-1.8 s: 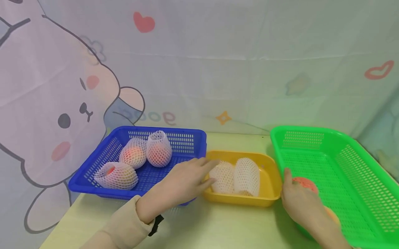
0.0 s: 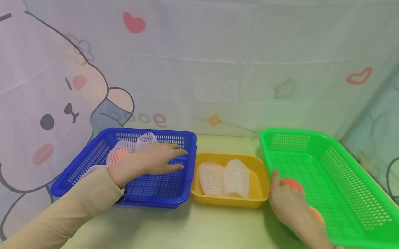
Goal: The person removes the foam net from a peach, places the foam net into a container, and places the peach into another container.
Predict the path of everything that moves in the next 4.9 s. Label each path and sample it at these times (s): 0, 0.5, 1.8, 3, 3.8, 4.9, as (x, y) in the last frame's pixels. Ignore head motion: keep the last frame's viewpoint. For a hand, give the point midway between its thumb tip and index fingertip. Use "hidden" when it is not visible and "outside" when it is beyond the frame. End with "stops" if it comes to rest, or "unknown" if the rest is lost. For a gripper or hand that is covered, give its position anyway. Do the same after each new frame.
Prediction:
white foam net: (147, 140) (147, 140) (147, 140) (152, 154) (153, 157) (153, 158)
left hand: (186, 158) (181, 146) (168, 139) (159, 142) (159, 150) (159, 153)

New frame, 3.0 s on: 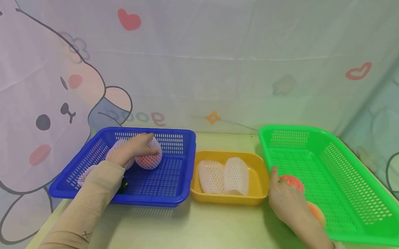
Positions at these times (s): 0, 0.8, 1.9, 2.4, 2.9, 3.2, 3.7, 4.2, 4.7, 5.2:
speckled red peach: (148, 158) (149, 159) (149, 160) (150, 158) (148, 158) (148, 157) (152, 149) (158, 146) (165, 144) (172, 149)
white foam net: (150, 153) (151, 157) (152, 158) (152, 156) (150, 155) (150, 155) (154, 147) (160, 144) (167, 143) (175, 148)
left hand: (157, 141) (158, 149) (158, 151) (158, 150) (158, 149) (158, 148) (160, 139) (163, 138) (171, 139) (178, 144)

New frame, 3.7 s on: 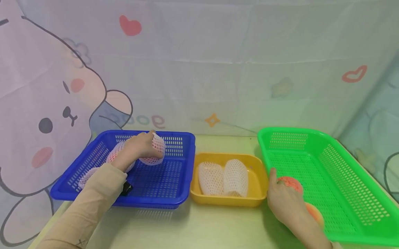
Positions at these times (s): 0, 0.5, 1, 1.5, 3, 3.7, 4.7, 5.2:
speckled red peach: (152, 151) (158, 147) (164, 146) (171, 150) (196, 177) (202, 182) (209, 183) (211, 183)
white foam net: (154, 149) (159, 146) (166, 145) (173, 149) (197, 177) (205, 183) (212, 184) (214, 183)
left hand: (160, 141) (163, 141) (171, 142) (178, 146) (201, 173) (207, 176) (213, 175) (215, 174)
right hand: (266, 175) (266, 175) (267, 175) (267, 175) (267, 176) (266, 175) (248, 180) (236, 190)

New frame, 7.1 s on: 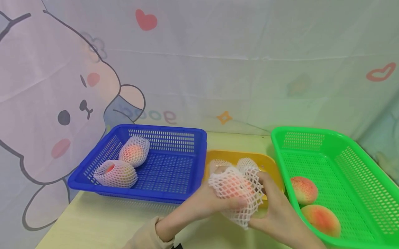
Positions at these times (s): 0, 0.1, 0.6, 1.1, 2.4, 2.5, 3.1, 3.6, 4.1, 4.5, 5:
speckled red peach: (238, 192) (238, 193) (240, 195) (241, 193) (253, 189) (255, 189) (259, 186) (263, 187) (271, 188) (282, 184) (295, 188)
white foam net: (236, 193) (237, 194) (238, 195) (238, 193) (240, 185) (241, 184) (238, 181) (236, 179) (231, 172) (231, 167) (238, 165)
left hand: (238, 183) (239, 184) (239, 185) (239, 182) (232, 172) (231, 172) (224, 170) (222, 169) (216, 163) (216, 162) (223, 169)
right hand: (239, 192) (238, 193) (238, 194) (241, 191) (250, 188) (251, 188) (255, 182) (257, 182) (262, 183) (271, 179) (282, 183)

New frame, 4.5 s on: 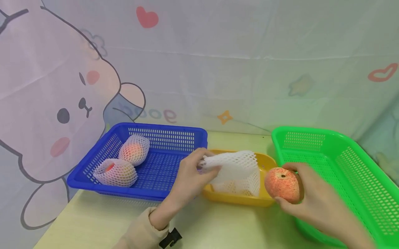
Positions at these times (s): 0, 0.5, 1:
speckled red peach: (282, 185) (295, 188) (314, 193)
white foam net: (231, 167) (239, 165) (251, 171)
left hand: (216, 162) (223, 169) (235, 173)
right hand: (272, 180) (283, 184) (300, 187)

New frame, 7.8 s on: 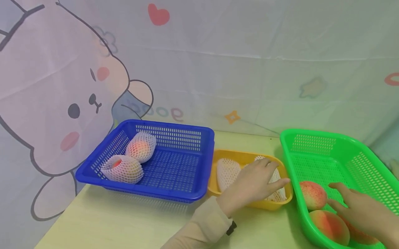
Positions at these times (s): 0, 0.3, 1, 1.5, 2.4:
left hand: (278, 170) (281, 168) (275, 178) (262, 181) (234, 173)
right hand: (316, 186) (315, 184) (305, 181) (296, 179) (287, 178)

